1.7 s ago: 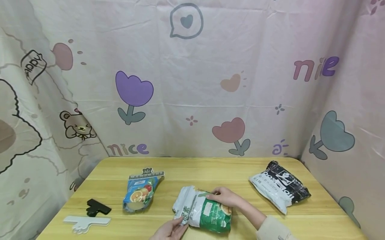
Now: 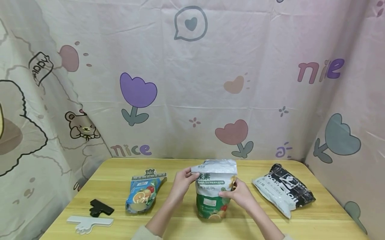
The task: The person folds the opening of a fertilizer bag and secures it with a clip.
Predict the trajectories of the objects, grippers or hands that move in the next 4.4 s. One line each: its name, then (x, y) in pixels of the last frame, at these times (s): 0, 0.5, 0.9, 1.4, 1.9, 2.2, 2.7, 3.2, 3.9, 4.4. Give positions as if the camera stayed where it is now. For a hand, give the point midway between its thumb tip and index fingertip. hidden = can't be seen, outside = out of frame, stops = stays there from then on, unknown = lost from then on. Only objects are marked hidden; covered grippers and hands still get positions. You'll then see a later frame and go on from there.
green and white fertilizer bag: (214, 191) (214, 191) (215, 192) (214, 194) (213, 196) stops
left hand: (195, 172) (195, 175) (194, 176) (202, 180) (203, 184) (209, 187) (209, 187) (209, 187) (210, 185) (208, 184)
right hand: (218, 190) (223, 188) (235, 175) (225, 181) (222, 185) (215, 187) (216, 187) (216, 188) (214, 187) (215, 184)

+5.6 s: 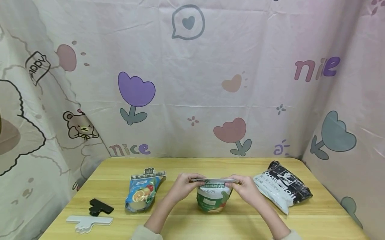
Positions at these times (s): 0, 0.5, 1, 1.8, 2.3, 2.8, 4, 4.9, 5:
black bag clip: (100, 207) (100, 207) (100, 207) (100, 207) (100, 207) (100, 207) (106, 190) (154, 170) (158, 168)
left hand: (202, 184) (200, 184) (199, 184) (170, 168) (99, 173) (85, 208) (95, 189) (143, 169) (148, 168)

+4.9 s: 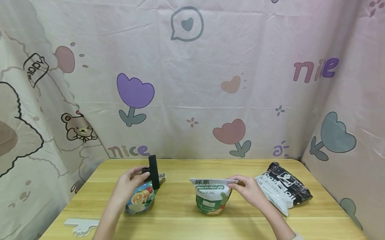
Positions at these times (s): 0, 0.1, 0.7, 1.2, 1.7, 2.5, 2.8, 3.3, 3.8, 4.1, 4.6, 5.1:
black bag clip: (153, 172) (157, 170) (181, 166) (192, 165) (195, 167) (199, 171) (202, 173) (209, 174) (215, 175) (216, 175) (216, 176) (217, 179)
left hand: (142, 171) (147, 170) (171, 167) (183, 169) (186, 170) (190, 174) (194, 175) (204, 173) (209, 177) (211, 178) (210, 179) (212, 180)

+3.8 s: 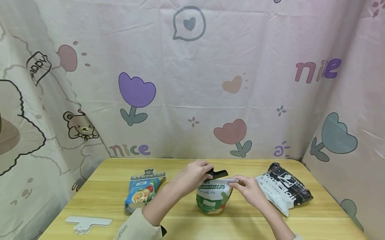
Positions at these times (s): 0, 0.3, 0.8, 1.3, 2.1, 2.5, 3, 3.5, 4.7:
green and white fertilizer bag: (214, 196) (213, 196) (213, 196) (213, 196) (213, 197) (213, 197) (211, 193) (210, 187) (200, 199)
black bag clip: (215, 175) (217, 175) (217, 176) (218, 179) (213, 179) (213, 179) (210, 173) (209, 163) (198, 179)
left hand: (210, 177) (211, 177) (211, 179) (213, 180) (191, 185) (200, 202) (201, 195) (201, 192) (191, 204)
right hand: (224, 185) (225, 183) (225, 182) (226, 180) (224, 194) (220, 197) (218, 194) (217, 190) (204, 205)

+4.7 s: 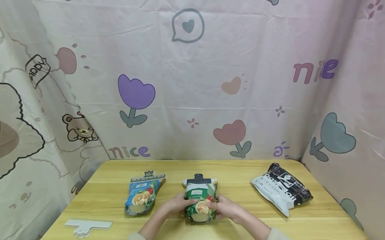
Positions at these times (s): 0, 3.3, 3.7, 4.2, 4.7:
black and white fertilizer bag: (281, 189) (278, 183) (275, 181) (270, 182) (269, 187)
left hand: (192, 205) (249, 187) (255, 186) (254, 180) (256, 189)
right hand: (204, 206) (292, 175) (286, 175) (281, 183) (280, 184)

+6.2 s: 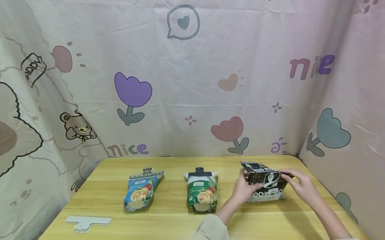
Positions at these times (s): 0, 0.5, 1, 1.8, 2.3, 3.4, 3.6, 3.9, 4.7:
black and white fertilizer bag: (265, 182) (268, 185) (269, 187) (269, 189) (265, 188) stops
left hand: (253, 176) (260, 176) (260, 182) (258, 184) (255, 182) (250, 180) (249, 180) (249, 179) (259, 180)
right hand: (279, 175) (274, 176) (267, 183) (268, 184) (270, 181) (279, 177) (278, 178) (277, 178) (265, 178)

